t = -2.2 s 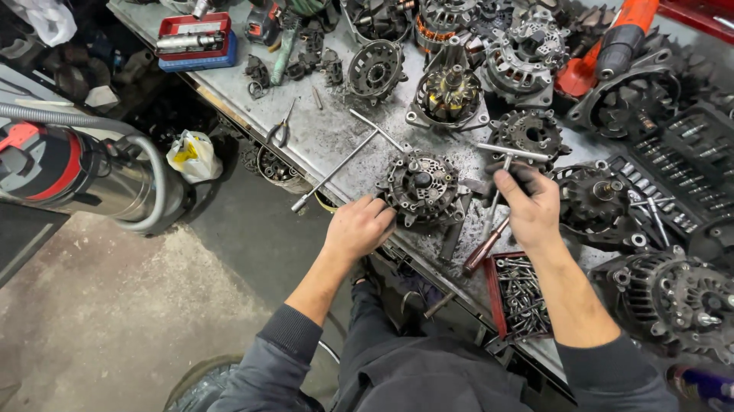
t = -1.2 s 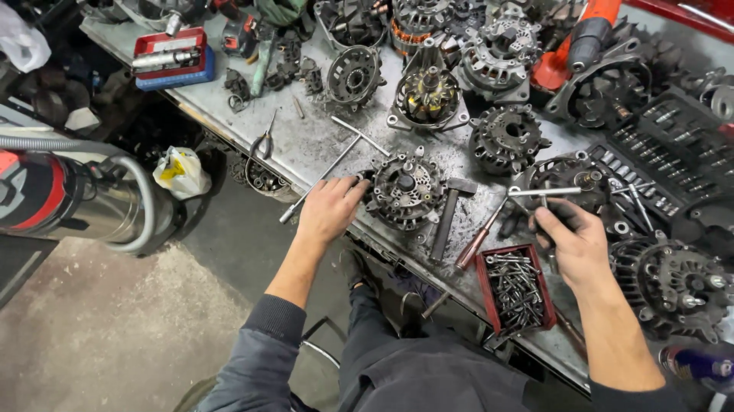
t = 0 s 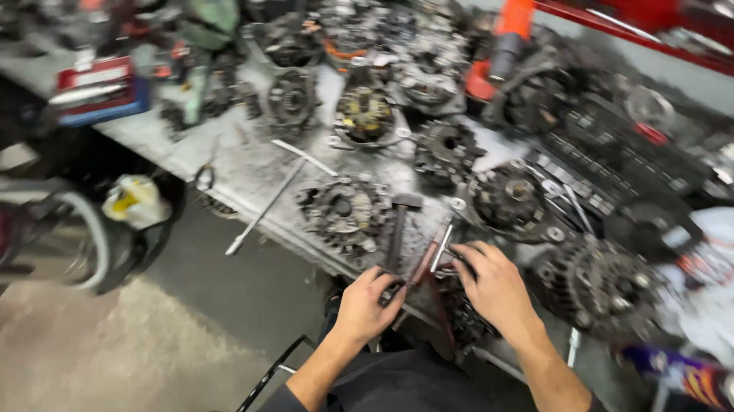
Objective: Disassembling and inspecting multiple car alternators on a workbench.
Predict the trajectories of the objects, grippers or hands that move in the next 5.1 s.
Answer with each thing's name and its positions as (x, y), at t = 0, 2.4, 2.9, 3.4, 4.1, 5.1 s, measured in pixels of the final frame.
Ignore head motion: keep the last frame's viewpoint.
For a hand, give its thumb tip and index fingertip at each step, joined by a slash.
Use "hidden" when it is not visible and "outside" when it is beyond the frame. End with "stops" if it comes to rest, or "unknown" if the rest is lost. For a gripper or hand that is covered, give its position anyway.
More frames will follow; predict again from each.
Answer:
grey alternator with perforated rear plate: (343, 213) hidden hidden hidden (337, 257) (338, 245)
short T-handle socket wrench: (445, 250) hidden hidden hidden (402, 202) (402, 202)
large dark-handled flat screwdriver: hidden hidden outside outside (385, 348) (376, 341)

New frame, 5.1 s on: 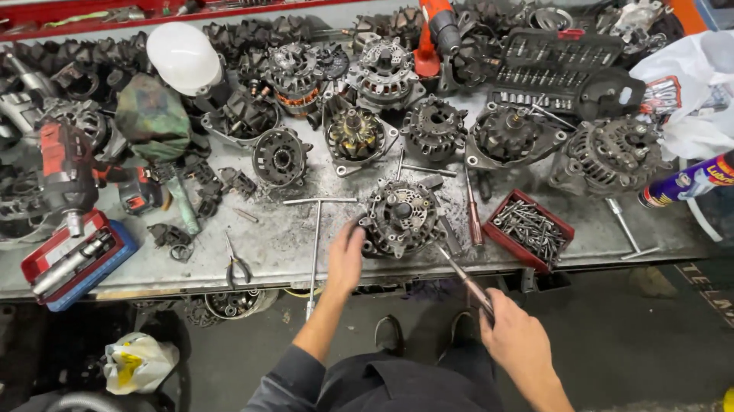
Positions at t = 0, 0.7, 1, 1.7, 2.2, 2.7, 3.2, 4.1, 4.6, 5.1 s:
large dark-handled flat screwdriver: (469, 283) (443, 286) (440, 294) (438, 296) (432, 296) (431, 292) (428, 293) (440, 294) (442, 290) (435, 289)
left hand: (360, 233)/(357, 218) (360, 222)/(358, 215) (358, 222)/(363, 225) (360, 218)/(364, 226) (361, 217)/(365, 223) (361, 215)/(363, 212) (361, 202)/(364, 201) (380, 188)/(394, 168) (379, 187)/(385, 167) (394, 172)/(400, 176)
right hand: (484, 314)/(492, 290) (446, 315)/(458, 307) (444, 323)/(460, 319) (441, 327)/(460, 329) (432, 326)/(449, 329) (425, 312)/(432, 332) (426, 316)/(427, 328) (446, 316)/(450, 318) (445, 309)/(444, 309) (436, 313)/(441, 328)

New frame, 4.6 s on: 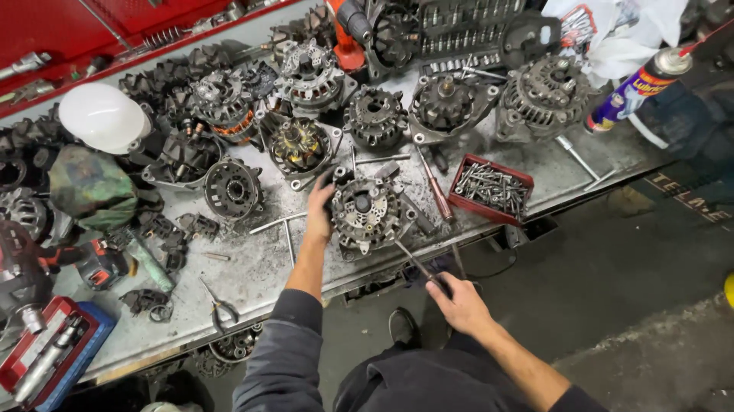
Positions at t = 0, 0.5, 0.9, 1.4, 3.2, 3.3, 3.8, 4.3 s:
left hand: (334, 188)/(335, 167) (341, 169)/(351, 172) (344, 167)/(354, 168) (323, 182)/(325, 185) unknown
right hand: (430, 286)/(431, 287) (424, 292)/(434, 306) (425, 284)/(438, 294) (442, 280)/(441, 268) unknown

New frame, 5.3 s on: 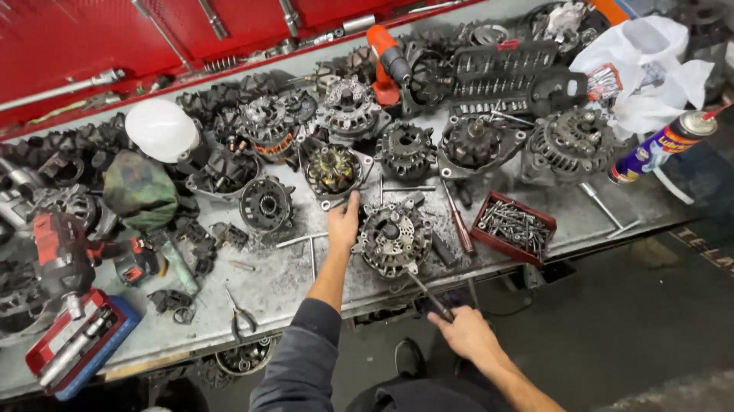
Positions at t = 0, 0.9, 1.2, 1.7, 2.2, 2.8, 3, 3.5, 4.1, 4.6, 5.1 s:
large dark-handled flat screwdriver: (430, 295) (460, 286) (455, 289) (450, 294) (450, 307) (440, 297) (441, 301) (462, 291) (529, 208) (515, 210) (515, 210)
left hand: (355, 197)/(357, 216) (354, 246)/(350, 238) (352, 238)/(362, 225) (350, 232)/(359, 223) (355, 239)/(368, 225) (357, 243)/(364, 227) (357, 244)/(364, 227) (357, 246)/(359, 227) (385, 261)/(352, 234) (395, 290)/(348, 232) (400, 279)/(355, 216)
right hand: (434, 319)/(449, 336) (475, 322)/(476, 312) (468, 316)/(474, 299) (456, 312)/(473, 318) (452, 303)/(464, 334) (436, 310)/(447, 328) (435, 318)/(440, 336) (477, 306)/(475, 327) (550, 211)/(552, 201) (463, 240)/(459, 217) (400, 286)/(414, 237)

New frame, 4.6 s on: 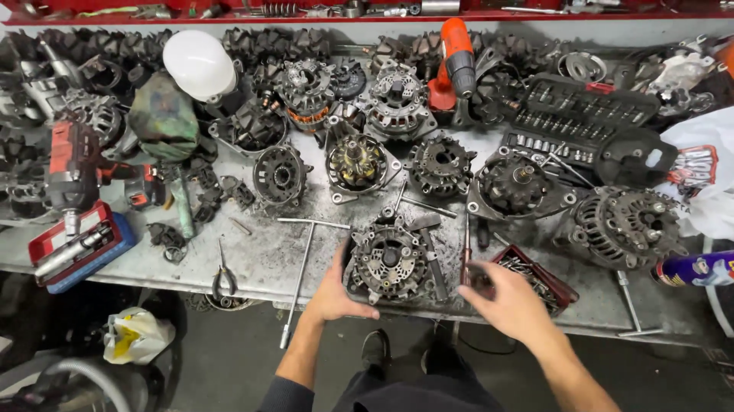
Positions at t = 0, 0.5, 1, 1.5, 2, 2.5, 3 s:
grey alternator with perforated rear plate: (389, 262) (388, 262) (348, 282) (349, 273) (364, 264) (364, 261) (363, 272)
left hand: (375, 316)/(348, 237) (382, 312)/(360, 225) (352, 335)/(320, 256) (347, 314)/(311, 247) (367, 301)/(342, 239) (370, 301)/(335, 235) (375, 299)/(335, 235)
right hand: (463, 293)/(469, 265) (380, 316)/(414, 266) (367, 330)/(370, 278) (362, 316)/(360, 274) (374, 327)/(369, 286) (421, 263)/(433, 249) (425, 260)/(439, 255)

